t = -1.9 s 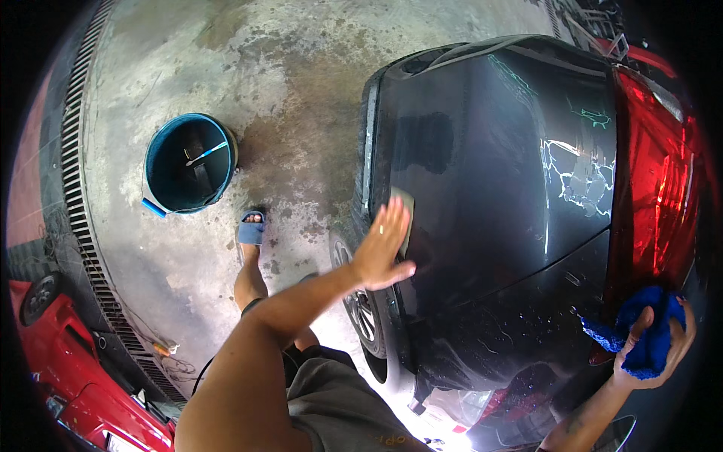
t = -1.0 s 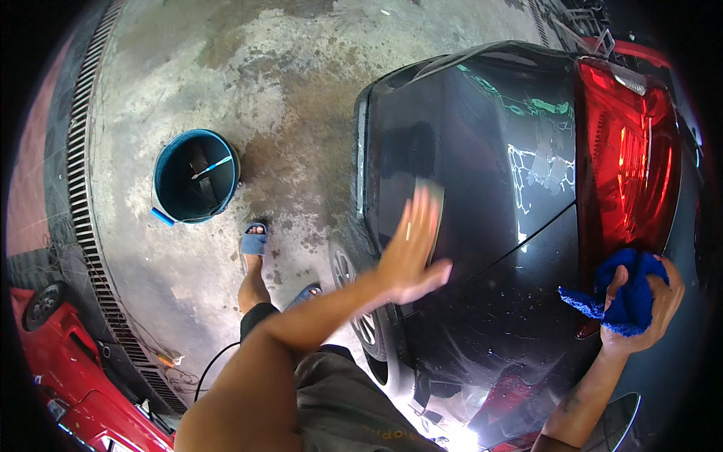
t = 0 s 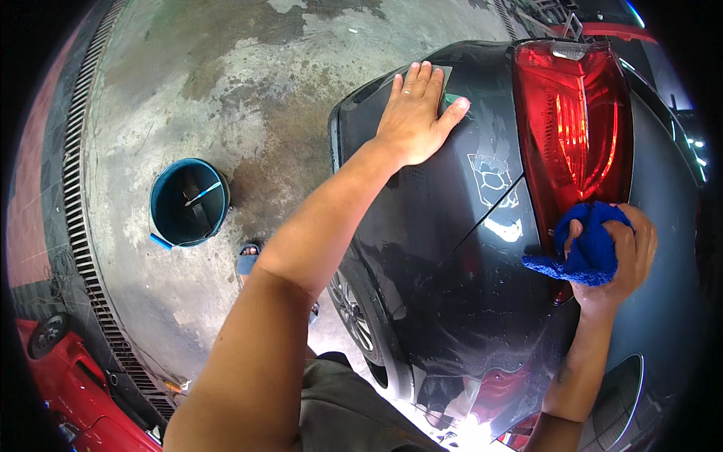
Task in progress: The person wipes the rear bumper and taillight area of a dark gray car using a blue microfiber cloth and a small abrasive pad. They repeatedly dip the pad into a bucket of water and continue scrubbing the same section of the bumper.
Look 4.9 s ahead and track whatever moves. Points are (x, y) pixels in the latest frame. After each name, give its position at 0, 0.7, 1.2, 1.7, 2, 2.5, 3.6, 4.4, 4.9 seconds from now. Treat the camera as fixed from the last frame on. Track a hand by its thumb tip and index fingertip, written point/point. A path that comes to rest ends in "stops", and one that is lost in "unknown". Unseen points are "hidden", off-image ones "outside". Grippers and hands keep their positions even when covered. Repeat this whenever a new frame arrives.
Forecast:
blue microfiber cloth: (587, 244) (590, 260) (578, 233) (575, 251) (574, 242) (573, 246) (586, 250) (591, 260) hidden
small gray abrasive pad: (432, 86) (453, 196) (443, 217) (429, 240) (433, 172) (437, 226) (377, 92) (376, 156) (355, 116)
left hand: (462, 114)/(431, 74) (445, 285)/(455, 219) (438, 300)/(449, 240) (453, 283)/(443, 221) (476, 219)/(444, 167) (474, 252)/(440, 196) (407, 119)/(376, 93) (404, 191)/(374, 156) (388, 165)/(361, 124)
right hand: (574, 217)/(605, 225) (578, 235)/(607, 236) (556, 236)/(589, 195) (573, 237)/(594, 231) (562, 230)/(591, 219) (561, 233)/(592, 222) (577, 224)/(597, 219) (584, 229)/(604, 224) unknown

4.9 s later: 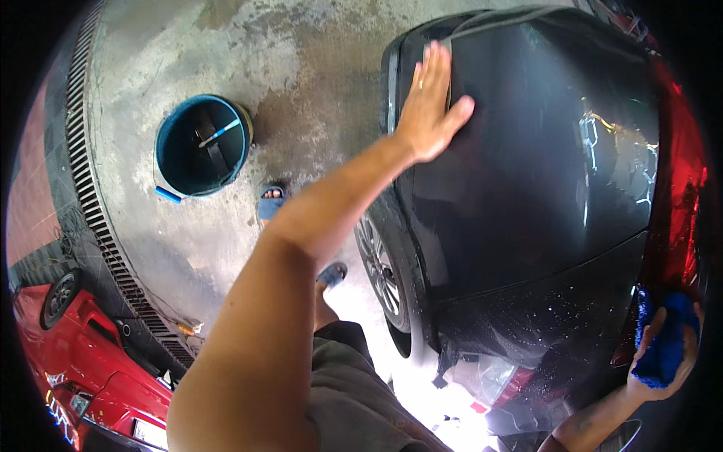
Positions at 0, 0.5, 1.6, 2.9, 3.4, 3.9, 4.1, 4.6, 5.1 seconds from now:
blue microfiber cloth: hidden hidden (657, 324) (642, 324) (640, 327) (646, 357) (657, 357) hidden hidden
small gray abrasive pad: (438, 59) (445, 70) (470, 277) (461, 288) (477, 251) (483, 130) (459, 138) hidden hidden
left hand: (476, 132)/(442, 70) (484, 136)/(451, 78) (485, 317)/(486, 258) (472, 321)/(472, 259) (488, 282)/(484, 229) (488, 131)/(476, 108) (452, 87)/(448, 86) unknown

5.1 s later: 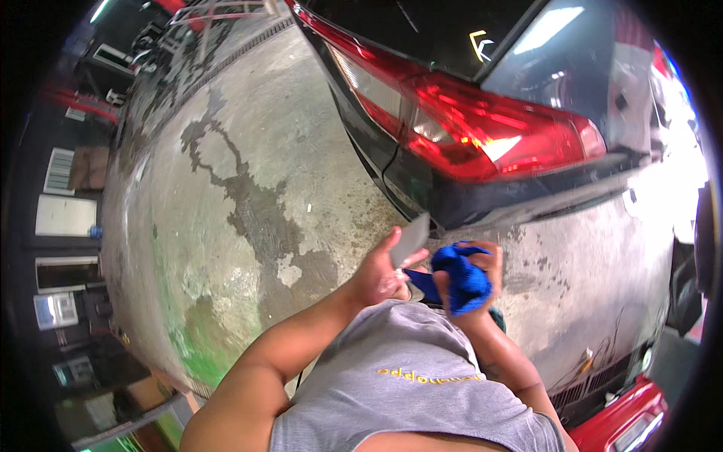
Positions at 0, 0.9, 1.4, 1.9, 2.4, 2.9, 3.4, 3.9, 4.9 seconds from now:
blue microfiber cloth: (461, 278) (361, 331) (302, 191) (410, 203) (500, 136) (505, 132) (494, 119) (503, 118) hidden
small gray abrasive pad: (411, 240) (427, 403) (353, 331) (390, 289) (442, 223) (446, 222) (449, 222) (454, 225) (462, 231)
left hand: (391, 226)/(420, 232) (367, 301)/(392, 328) (296, 181)/(330, 177) (420, 221)/(442, 206) (476, 122)/(529, 166) (471, 131)/(530, 137) (461, 122)/(524, 119) (464, 120)/(533, 122) (463, 97)/(494, 62)
right hand: (434, 272)/(464, 258) (429, 402)/(427, 403) (347, 329)/(366, 338) (406, 264)/(419, 252) (434, 203)/(456, 214) (464, 234)/(461, 231) (452, 225)/(451, 224) (456, 238)/(452, 233) (470, 231)/(480, 227)

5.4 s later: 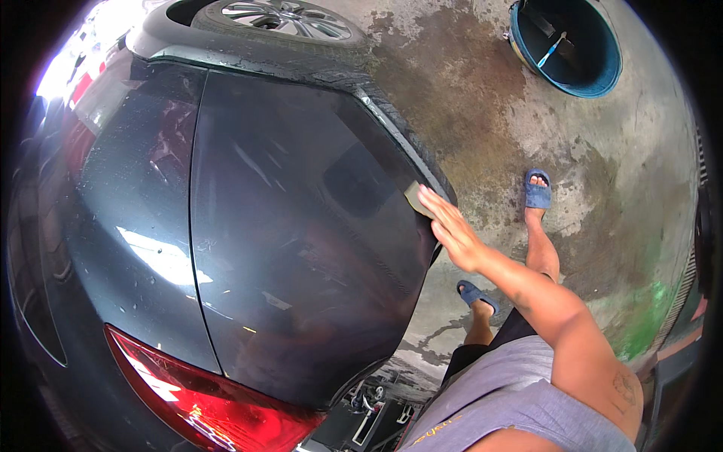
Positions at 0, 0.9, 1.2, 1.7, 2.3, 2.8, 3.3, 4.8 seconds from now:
small gray abrasive pad: (419, 200) (348, 89) (405, 203) (316, 131) (349, 216) (339, 270) (307, 314) (266, 314)
left hand: outside outside outside outside outside/(219, 451) outside outside outside
right hand: (428, 213)/(413, 185) (355, 101)/(345, 78) (413, 227)/(400, 188) (332, 167)/(316, 132) (357, 252)/(335, 204) (342, 314)/(319, 260) (310, 341)/(282, 291) (301, 354)/(270, 316)

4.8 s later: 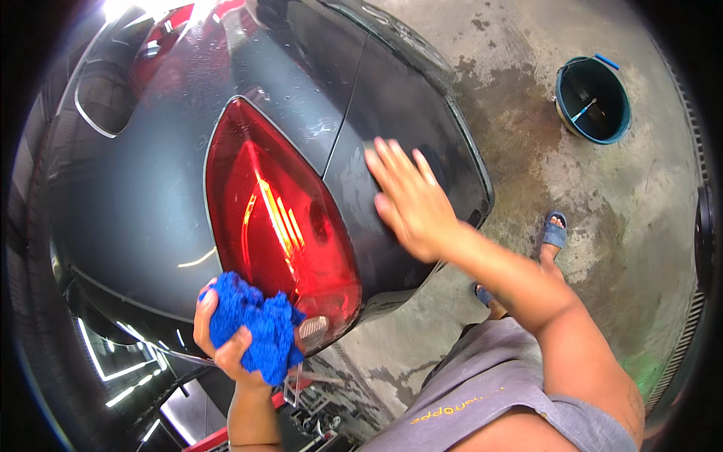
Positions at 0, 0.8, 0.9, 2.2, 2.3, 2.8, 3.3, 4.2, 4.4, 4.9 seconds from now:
blue microfiber cloth: (258, 325) (288, 319) (240, 312) (285, 212) (284, 208) (283, 207) (296, 218) (273, 285) (266, 264) (281, 289)
small gray abrasive pad: (380, 158) hidden hidden hidden hidden hidden hidden hidden hidden (382, 137)
left hand: (293, 321)/(246, 325) (298, 319)/(231, 302) (264, 313)/(208, 308) (319, 230)/(259, 201) (320, 228)/(262, 198) (309, 222)/(243, 189) (325, 237)/(260, 201) (294, 284)/(246, 279) (299, 268)/(239, 263) (304, 288)/(255, 295)
right hand: (385, 209)/(380, 164) (380, 250)/(373, 207) (379, 257)/(372, 211) unknown

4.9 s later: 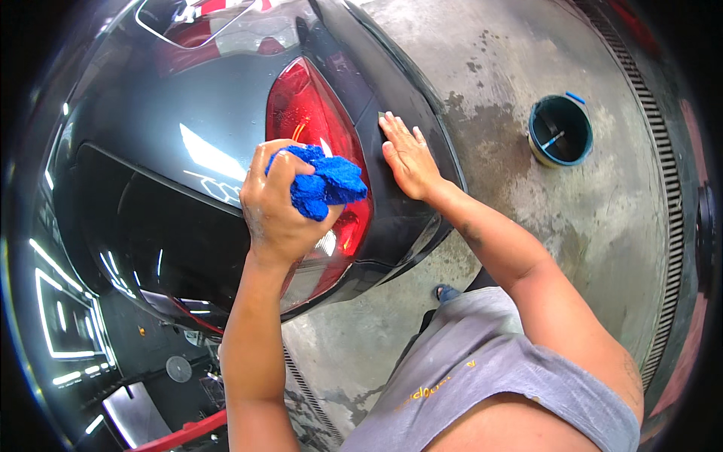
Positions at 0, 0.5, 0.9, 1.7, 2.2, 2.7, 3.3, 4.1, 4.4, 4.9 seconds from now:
blue microfiber cloth: (322, 181) (346, 174) (352, 143) (287, 279) (290, 282) (291, 283) (296, 281) (291, 289) (289, 290) (291, 284)
small gray abrasive pad: (387, 124) hidden hidden (395, 252) (393, 247) (390, 248) (374, 259) (376, 196) (387, 213) (405, 141)
left hand: (334, 193)/(306, 173) (352, 187)/(319, 150) (354, 176)/(317, 119) (291, 274)/(273, 282) (292, 278)/(275, 284) (297, 280)/(277, 285) (303, 277)/(280, 281) (305, 287)/(283, 282) (303, 289)/(278, 287) (310, 292)/(278, 282)
right hand: (383, 169)/(384, 134) (402, 216)/(416, 186) (418, 225)/(429, 199) (389, 280)/(379, 257) (392, 278)/(379, 257) (384, 277)/(373, 256) (350, 283)/(365, 251) (370, 235)/(370, 197) (376, 244)/(375, 206) (390, 187)/(397, 152)

